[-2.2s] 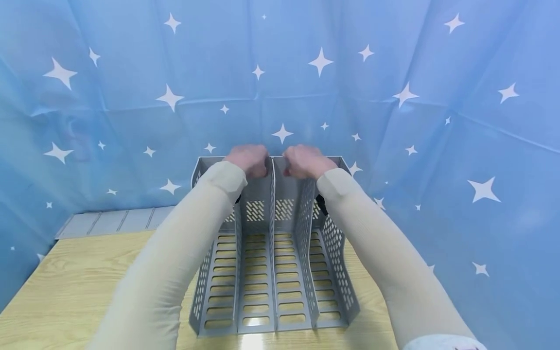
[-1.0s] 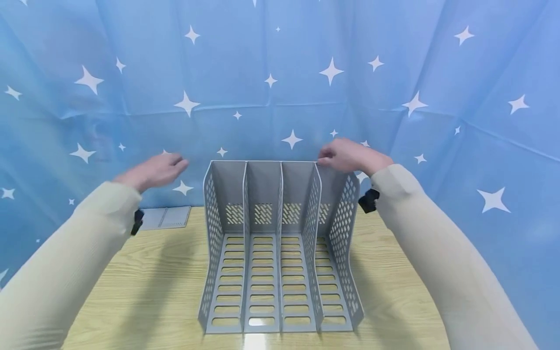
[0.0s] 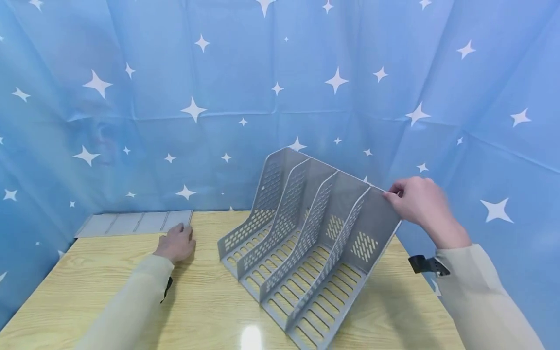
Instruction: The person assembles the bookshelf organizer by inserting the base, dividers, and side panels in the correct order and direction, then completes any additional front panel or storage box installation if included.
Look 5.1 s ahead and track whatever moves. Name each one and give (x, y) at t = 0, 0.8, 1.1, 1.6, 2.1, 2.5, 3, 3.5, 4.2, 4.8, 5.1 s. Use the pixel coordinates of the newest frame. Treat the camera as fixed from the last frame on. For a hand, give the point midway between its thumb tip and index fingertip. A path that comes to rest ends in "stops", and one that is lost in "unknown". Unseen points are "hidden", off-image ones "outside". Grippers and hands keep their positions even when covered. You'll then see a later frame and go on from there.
gray slotted file organizer: (308, 245) (320, 238) (320, 238) (320, 239) (309, 253) (307, 260) stops
long gray front panel: (136, 224) (188, 245) (201, 258) (178, 259) (197, 262) (230, 256) (228, 257) (229, 255) (238, 253) (245, 255) (250, 255)
left hand: (198, 234) (227, 275) (214, 263) (211, 260) (215, 224) (230, 211) (229, 213) (230, 211) (237, 210) (240, 214) (242, 218)
right hand: (393, 197) (375, 196) (372, 189) (373, 192) (363, 206) stops

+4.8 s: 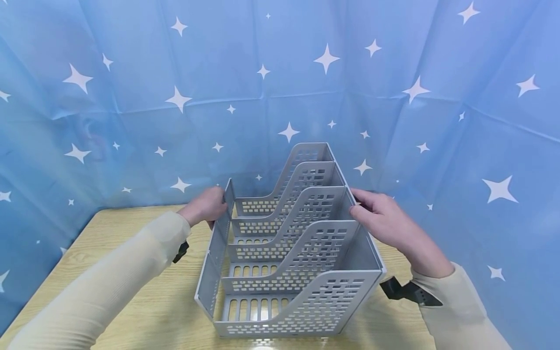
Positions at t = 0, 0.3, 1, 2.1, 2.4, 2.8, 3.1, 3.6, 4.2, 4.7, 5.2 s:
long gray front panel: (216, 249) (218, 249) (219, 250) (220, 249) (220, 249) (218, 249) (220, 251) (223, 251) (221, 251) (223, 252) (224, 258)
left hand: (232, 206) (233, 210) (234, 212) (235, 219) (241, 220) (236, 220) (232, 224) stops

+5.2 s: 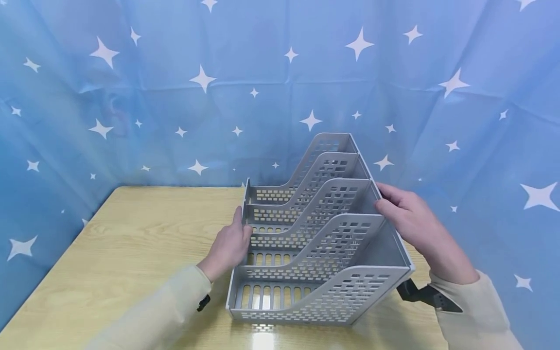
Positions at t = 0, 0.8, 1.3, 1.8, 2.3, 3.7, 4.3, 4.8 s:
gray slotted file organizer: (317, 239) (316, 239) (316, 239) (317, 240) (316, 239) (321, 229) (321, 225) (316, 217)
long gray front panel: (239, 245) (239, 245) (239, 245) (240, 246) (239, 246) (253, 253) (277, 271) (291, 275)
left hand: (249, 212) (252, 197) (252, 200) (252, 202) (252, 201) (256, 210) (258, 239) (248, 249)
right hand: (378, 190) (380, 191) (379, 191) (379, 192) (379, 191) (379, 169) (422, 181) (394, 198)

